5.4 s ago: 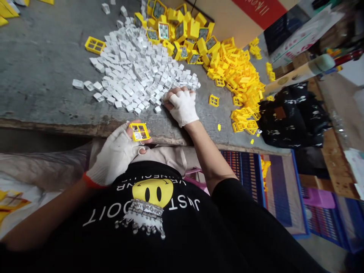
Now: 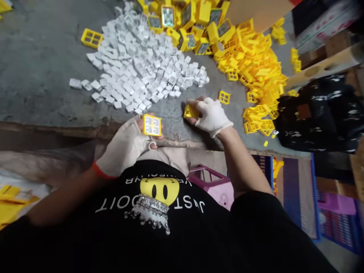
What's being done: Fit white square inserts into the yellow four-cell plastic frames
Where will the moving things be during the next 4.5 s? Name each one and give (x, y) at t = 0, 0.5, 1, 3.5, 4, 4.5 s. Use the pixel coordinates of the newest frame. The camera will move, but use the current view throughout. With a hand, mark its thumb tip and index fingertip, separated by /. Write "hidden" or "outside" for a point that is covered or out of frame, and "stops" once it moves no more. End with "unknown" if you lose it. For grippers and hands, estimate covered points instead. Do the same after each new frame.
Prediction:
yellow four-cell frame: (152, 125) (148, 140) (152, 146) hidden hidden hidden
yellow box housing: (191, 112) (160, 138) (165, 144) hidden hidden hidden
yellow four-cell frame: (224, 97) (224, 97) (224, 97) (160, 138) (149, 126) (160, 133)
white square insert: hidden hidden hidden hidden (175, 98) (165, 134)
left hand: (150, 118)/(154, 117) (153, 133)/(155, 128) (155, 140)/(158, 132) unknown
right hand: (185, 119)/(185, 103) (153, 154)/(144, 123) (160, 165)/(149, 126) (148, 145)/(146, 119) (177, 103)/(174, 102) (170, 135)/(166, 138)

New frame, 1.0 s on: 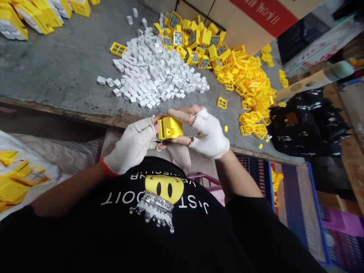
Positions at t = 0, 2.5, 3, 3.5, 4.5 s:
yellow four-cell frame: (222, 103) (167, 126) (160, 114) (168, 120) (165, 125)
white square insert: hidden hidden (180, 100) (171, 126) hidden
right hand: (168, 143)/(161, 113) (156, 133)/(156, 113) (182, 104)/(179, 104) (176, 126)/(171, 130) (160, 123)/(165, 121)

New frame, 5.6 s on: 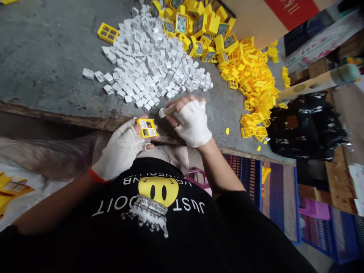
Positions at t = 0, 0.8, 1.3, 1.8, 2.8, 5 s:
yellow four-cell frame: (147, 128) (143, 124) (151, 125) (152, 125) (161, 129) hidden
yellow box housing: hidden hidden hidden (201, 40) (173, 126) hidden
white square insert: hidden (156, 117) (156, 128) (156, 128) hidden hidden
left hand: (145, 121)/(146, 119) (143, 124)/(140, 113) (154, 121)/(149, 116) (153, 117)/(149, 118) (162, 123)/(165, 118) unknown
right hand: (167, 112)/(162, 111) (158, 115)/(161, 117) (159, 115)/(172, 115) (195, 48)/(196, 45) (169, 137)/(168, 113) (229, 83)/(229, 85)

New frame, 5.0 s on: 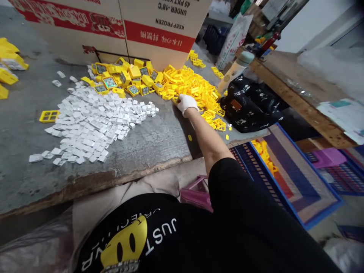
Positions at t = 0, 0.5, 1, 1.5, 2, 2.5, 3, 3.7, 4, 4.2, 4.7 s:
yellow four-cell frame: hidden (136, 171) (131, 171) (126, 171) (108, 179) (114, 175) (117, 179) (104, 179) (106, 177) (113, 183) (111, 188)
white square insert: hidden hidden hidden (132, 162) (111, 175) (116, 171) (117, 173) (104, 174) (105, 172) (113, 177) hidden
white square insert: hidden hidden hidden hidden hidden hidden (120, 185) (110, 178) (108, 181) (116, 187) hidden
white square insert: hidden hidden hidden hidden hidden hidden hidden (126, 141) (128, 165) (126, 176) hidden
right hand: (174, 103)/(175, 104) (140, 159)/(148, 161) (139, 123)/(133, 124) (131, 170)/(132, 168) (134, 131)/(132, 130) (134, 131)/(132, 131) (107, 192)/(128, 180) (127, 143)/(129, 142) (132, 166)/(126, 166) (131, 177)/(122, 180) (124, 193)/(123, 194)

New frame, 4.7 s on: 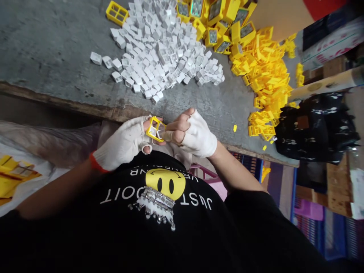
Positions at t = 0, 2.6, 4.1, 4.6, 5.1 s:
yellow four-cell frame: (156, 129) (184, 118) (182, 108) (179, 107) (174, 116)
yellow box housing: hidden hidden (233, 34) (198, 106) (188, 113)
left hand: (156, 118)/(159, 126) (187, 114)/(187, 109) (185, 102)/(179, 98) (179, 98)/(177, 100) (172, 112)/(174, 102)
right hand: (167, 139)/(157, 139) (182, 110)/(177, 109) (226, 38)/(234, 32) (207, 111)/(192, 99) (182, 123)/(181, 95)

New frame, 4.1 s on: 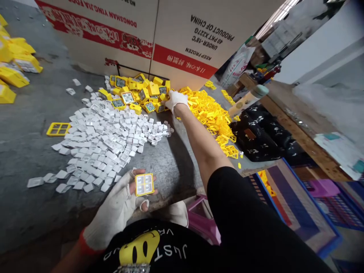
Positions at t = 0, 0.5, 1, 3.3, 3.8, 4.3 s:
yellow four-cell frame: (144, 184) (139, 188) (134, 208) hidden hidden hidden
yellow box housing: (167, 99) (165, 161) (151, 189) hidden hidden hidden
left hand: (143, 181)/(140, 173) (135, 181)/(135, 183) (130, 208)/(129, 194) unknown
right hand: (163, 104)/(167, 97) (174, 163)/(156, 157) (148, 204)/(138, 175) unknown

